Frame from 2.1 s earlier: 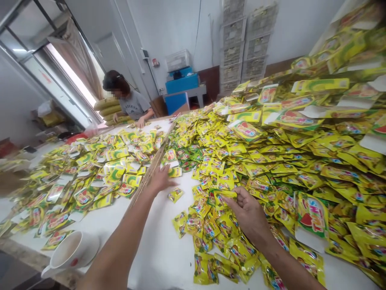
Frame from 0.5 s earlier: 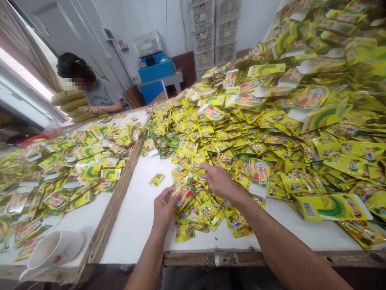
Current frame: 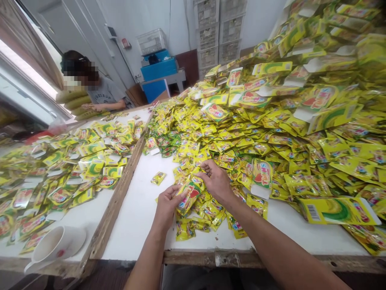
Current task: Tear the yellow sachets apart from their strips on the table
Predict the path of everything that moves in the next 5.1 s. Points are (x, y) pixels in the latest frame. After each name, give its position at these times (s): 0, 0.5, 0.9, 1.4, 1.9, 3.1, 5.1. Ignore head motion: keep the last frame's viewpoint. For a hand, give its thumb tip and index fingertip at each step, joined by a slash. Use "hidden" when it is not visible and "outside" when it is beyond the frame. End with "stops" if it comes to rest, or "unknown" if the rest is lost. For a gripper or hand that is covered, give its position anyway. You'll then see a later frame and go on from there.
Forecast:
yellow watermelon-print carton: (190, 194) (184, 196) (183, 195) (147, 180) hidden hidden hidden
small yellow sachet: (197, 172) (191, 177) hidden hidden hidden hidden hidden
small green sachet: hidden hidden hidden hidden (169, 150) (204, 180) (215, 169)
left hand: (187, 193)/(185, 188) (181, 190)/(180, 187) (180, 188)/(179, 185) (144, 174)/(141, 174) (170, 156)/(170, 148) (202, 170)/(196, 180) (151, 155)/(151, 149)
right hand: (196, 173)/(200, 170) (192, 181)/(192, 177) (191, 183)/(191, 179) (192, 174)/(192, 169) (201, 168)/(199, 167) (204, 180)/(210, 177) (214, 167)/(214, 164)

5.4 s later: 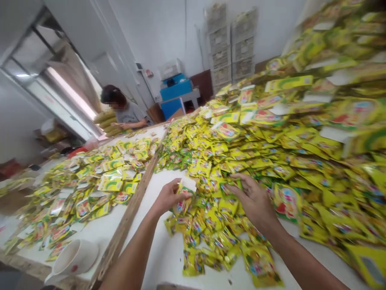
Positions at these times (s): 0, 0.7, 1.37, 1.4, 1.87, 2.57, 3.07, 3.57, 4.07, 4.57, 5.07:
yellow watermelon-print carton: (184, 196) (214, 235) (200, 245) (199, 245) (196, 243) hidden hidden hidden hidden hidden hidden
small green sachet: (232, 184) (220, 201) (199, 226) (198, 228) hidden hidden hidden hidden hidden hidden hidden
small yellow sachet: hidden hidden hidden hidden hidden (188, 197) (213, 203) (211, 210) (214, 208) (213, 205) (224, 198)
left hand: (189, 193)/(186, 184) (222, 224)/(217, 211) (212, 257)/(203, 228) (212, 258)/(203, 232) (206, 255)/(200, 233) (190, 192)/(184, 199) (212, 204)/(207, 202) (207, 210)/(204, 211) (211, 206)/(206, 211) (213, 209)/(204, 202) (201, 203)/(194, 198)
right hand: (228, 184)/(229, 178) (217, 207)/(213, 192) (201, 230)/(200, 231) (201, 231)/(199, 233) (197, 237)/(194, 230) (211, 267)/(215, 271) (215, 202)/(219, 206) (209, 216)/(209, 214) (213, 213)/(214, 209) (211, 208)/(210, 203) (220, 200)/(221, 197)

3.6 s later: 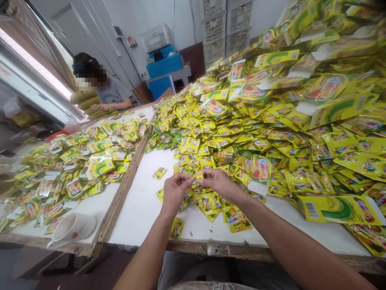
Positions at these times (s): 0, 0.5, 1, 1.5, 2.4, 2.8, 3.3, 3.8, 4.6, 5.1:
yellow watermelon-print carton: (214, 107) (214, 107) (214, 107) (214, 107) (214, 107) (214, 107) (214, 107) (214, 107) (206, 127) (195, 173)
small yellow sachet: (197, 178) (200, 176) (200, 174) (210, 169) (205, 163) (207, 164) (204, 166) (216, 159) (224, 154) (224, 154)
small green sachet: hidden hidden hidden (187, 172) (186, 167) (193, 169) (192, 171) (205, 159) hidden hidden
left hand: (194, 178)/(192, 180) (198, 174)/(193, 179) (199, 176)/(192, 172) (190, 175)/(183, 172) (191, 170)/(185, 166) (198, 172)/(193, 167) (200, 170)/(194, 169) (203, 159)/(203, 144) (209, 127)/(203, 126) (197, 169)/(196, 168)
right hand: (195, 182)/(196, 181) (199, 179)/(200, 176) (197, 176)/(197, 172) (206, 170)/(207, 168) (200, 166)/(202, 166) (202, 164)/(204, 165) (201, 164)/(203, 164) (209, 159)/(208, 159) (218, 153)/(215, 152) (217, 155)/(217, 154)

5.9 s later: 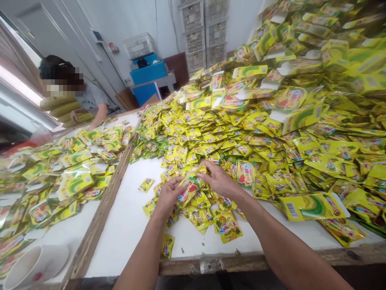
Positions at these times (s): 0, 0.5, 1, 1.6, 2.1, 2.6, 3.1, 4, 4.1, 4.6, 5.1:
yellow watermelon-print carton: (189, 189) (184, 188) (184, 190) (147, 191) hidden hidden hidden hidden hidden hidden hidden
yellow watermelon-print carton: (245, 175) (245, 175) (245, 175) (242, 175) (197, 176) (141, 187) (141, 192) (150, 197) (150, 197) (144, 192) (144, 196)
small green sachet: hidden hidden hidden hidden hidden hidden (150, 154) (154, 182) (151, 184) hidden hidden
small yellow sachet: hidden hidden hidden hidden hidden hidden hidden hidden hidden (164, 171) (148, 179)
left hand: (189, 184)/(189, 181) (183, 180)/(184, 178) (185, 183)/(185, 180) (144, 182)/(143, 181) (132, 170)/(132, 170) (134, 187)/(131, 182) (132, 189)/(136, 185) (138, 194)/(143, 188) (138, 195)/(143, 188) (133, 190)/(136, 187) (132, 191)/(139, 186)
right hand: (197, 176)/(195, 173) (191, 179)/(190, 173) (190, 186)/(190, 166) (219, 182)/(227, 168) (191, 190)/(191, 169) (164, 149)/(159, 145) (151, 158)/(159, 162) (153, 184)/(164, 185) (152, 185)/(161, 185) (159, 176)/(161, 174) (146, 181)/(158, 178)

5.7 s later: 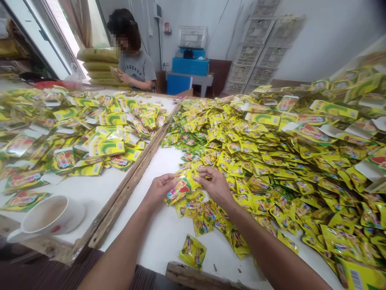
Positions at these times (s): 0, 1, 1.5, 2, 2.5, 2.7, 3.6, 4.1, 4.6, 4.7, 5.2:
yellow watermelon-print carton: (179, 189) (122, 135) hidden hidden hidden hidden hidden hidden hidden hidden hidden
yellow watermelon-print carton: hidden hidden hidden hidden hidden hidden (266, 157) (239, 170) (187, 172) (187, 171) (206, 181)
yellow watermelon-print carton: hidden hidden hidden hidden hidden hidden (249, 178) (240, 185) (229, 193) (229, 193) (231, 189)
small green sachet: hidden hidden (184, 153) (202, 170) (226, 189) hidden hidden hidden hidden hidden hidden
small yellow sachet: hidden hidden (231, 147) (230, 177) (241, 192) (281, 168) hidden hidden (260, 179) (248, 187) (253, 188)
left hand: (180, 182)/(181, 179) (136, 134)/(122, 129) (186, 151)/(181, 153) (210, 171)/(203, 168) (240, 194)/(227, 185) (238, 194)/(224, 186) (242, 193)/(227, 189) (241, 183)/(234, 188) (187, 177)/(204, 183) (188, 177)/(206, 184) (195, 186)/(192, 178)
right hand: (194, 177)/(196, 174) (219, 141)/(217, 137) (236, 150)/(228, 145) (232, 181)/(232, 172) (238, 194)/(235, 191) (289, 163)/(282, 168) (259, 179)/(260, 178) (249, 194)/(244, 190) (250, 178)/(250, 176) (245, 187)/(243, 184) (240, 189)/(238, 184)

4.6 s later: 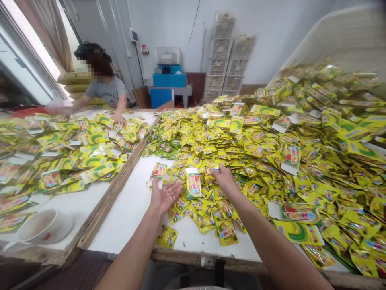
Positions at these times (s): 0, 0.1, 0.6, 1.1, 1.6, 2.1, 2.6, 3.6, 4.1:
yellow watermelon-print carton: (159, 172) (159, 171) (174, 177) (171, 183) (169, 190) stops
yellow watermelon-print carton: (194, 184) (194, 184) (194, 180) (174, 194) (176, 223) (175, 222) (170, 223) (174, 225) (175, 228)
small yellow sachet: (212, 168) (206, 176) (208, 176) (199, 176) (187, 198) hidden hidden hidden hidden
small green sachet: hidden hidden hidden hidden hidden (195, 187) (197, 187) (184, 202) hidden
left hand: (159, 176)/(175, 179) (160, 176)/(176, 180) (165, 182)/(163, 176) (181, 195)/(177, 187) (182, 213)/(182, 208) (178, 212)/(175, 202) (173, 210)/(169, 201) (178, 216)/(177, 203) (180, 218)/(181, 211)
right hand: (205, 169)/(207, 168) (203, 177)/(204, 175) (197, 178)/(200, 175) (190, 176)/(191, 173) (184, 203)/(184, 202) (190, 188)/(193, 191) (190, 190)/(194, 186) (180, 207)/(189, 208) (182, 207)/(189, 211)

